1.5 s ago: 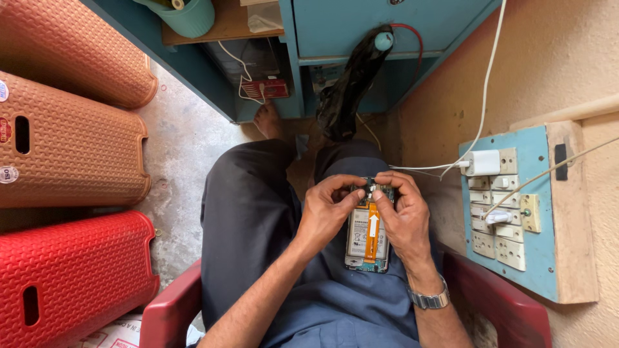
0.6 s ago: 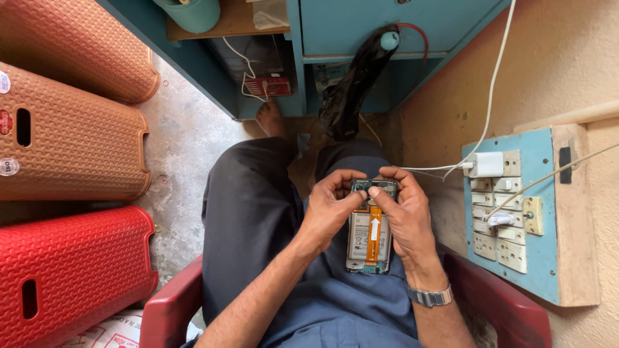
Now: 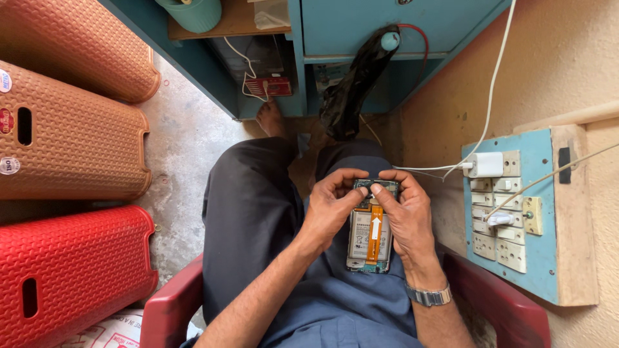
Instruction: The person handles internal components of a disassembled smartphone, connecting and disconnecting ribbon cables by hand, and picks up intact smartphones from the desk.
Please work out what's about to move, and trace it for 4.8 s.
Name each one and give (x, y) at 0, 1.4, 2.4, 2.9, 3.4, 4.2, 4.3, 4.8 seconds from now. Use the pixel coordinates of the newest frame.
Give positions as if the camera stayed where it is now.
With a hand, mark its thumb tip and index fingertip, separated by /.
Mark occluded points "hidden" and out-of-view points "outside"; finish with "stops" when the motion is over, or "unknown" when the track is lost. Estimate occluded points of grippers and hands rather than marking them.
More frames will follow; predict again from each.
left hand: (365, 191)/(367, 176) (364, 187)/(367, 180) (360, 185)/(364, 173) (364, 198)/(363, 188) (363, 198)/(363, 190) (369, 197)/(370, 181) (369, 197)/(368, 181) (364, 195)/(364, 184)
right hand: (376, 187)/(380, 175) (381, 189)/(380, 176) (368, 201)/(371, 184) (376, 198)/(377, 183) (380, 189)/(380, 182) (379, 193)/(379, 181) stops

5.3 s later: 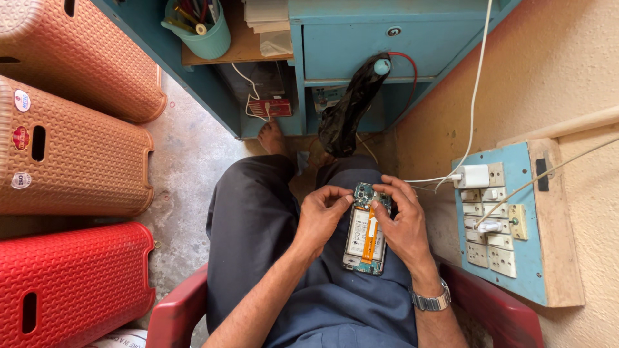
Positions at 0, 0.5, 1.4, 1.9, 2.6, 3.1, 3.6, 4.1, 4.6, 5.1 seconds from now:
tiny black and silver phone component: (373, 200) (367, 205) (387, 199) (383, 205) (376, 216) (392, 216) (382, 221) (373, 223) (373, 222) (384, 290)
left hand: (349, 197)/(351, 196) (349, 204)/(351, 205) (354, 203)/(355, 197) (380, 215)/(381, 200) (372, 222)/(372, 212) (363, 226)/(355, 208) (360, 223)/(358, 215) (364, 223)/(370, 217) (364, 221)/(370, 216) (377, 287)/(381, 285)
right hand: (374, 204)/(376, 188) (366, 211)/(375, 203) (391, 204)/(388, 199) (396, 206)/(385, 206) (378, 222)/(380, 211) (397, 220)/(395, 213) (387, 224)/(385, 219) (390, 221)/(386, 219) (388, 221)/(379, 210) (399, 291)/(388, 279)

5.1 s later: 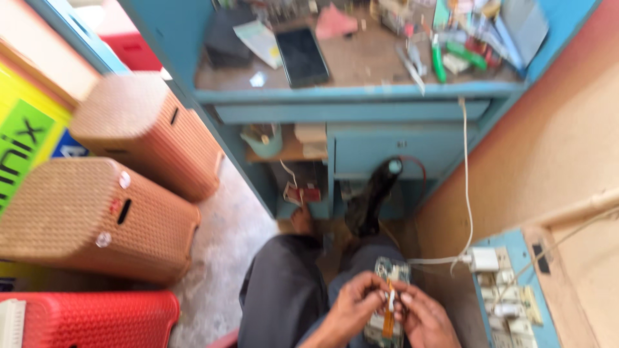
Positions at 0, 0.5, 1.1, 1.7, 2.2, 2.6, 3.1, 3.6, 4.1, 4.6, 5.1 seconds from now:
tiny black and silver phone component: (391, 296) hidden hidden (387, 226) (375, 234) (386, 248) (380, 245) stops
left hand: (383, 292)/(387, 290) (343, 344)/(343, 342) outside (376, 227)/(382, 219) (366, 236)/(372, 225) (376, 251)/(383, 239) (374, 247)/(376, 238) (375, 249)/(379, 239) (373, 246)/(376, 242) (373, 245)/(379, 236) (371, 244)/(378, 234)
right hand: (407, 297)/(395, 285) outside/(393, 343) outside/(380, 342) (402, 221)/(393, 212) (386, 233)/(377, 225) (396, 248)/(388, 240) (386, 252)/(381, 238) (384, 252)/(383, 230) (384, 250)/(385, 226) (383, 245)/(385, 222) (381, 246)/(381, 225)

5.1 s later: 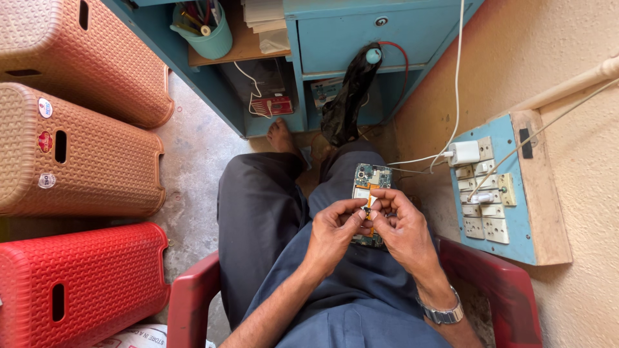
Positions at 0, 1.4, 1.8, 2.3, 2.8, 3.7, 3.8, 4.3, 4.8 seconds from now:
left hand: (363, 212)/(369, 203) (360, 211)/(365, 207) (361, 210)/(365, 209) (362, 212)/(362, 213) (360, 213)/(361, 212) stops
right hand: (372, 213)/(371, 194) (370, 212)/(366, 203) (369, 213)/(368, 200) (373, 213)/(368, 206) (373, 210)/(367, 212) (367, 212)/(361, 214) stops

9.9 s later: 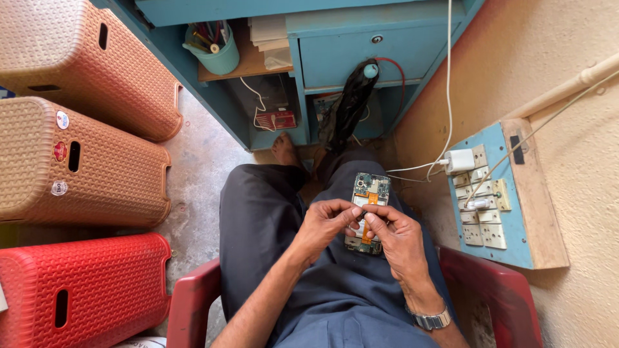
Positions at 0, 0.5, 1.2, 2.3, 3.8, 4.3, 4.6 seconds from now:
right hand: (367, 218)/(364, 208) (368, 221)/(362, 216) (369, 223)/(364, 220) (368, 222)/(364, 221) (361, 226)/(358, 217) stops

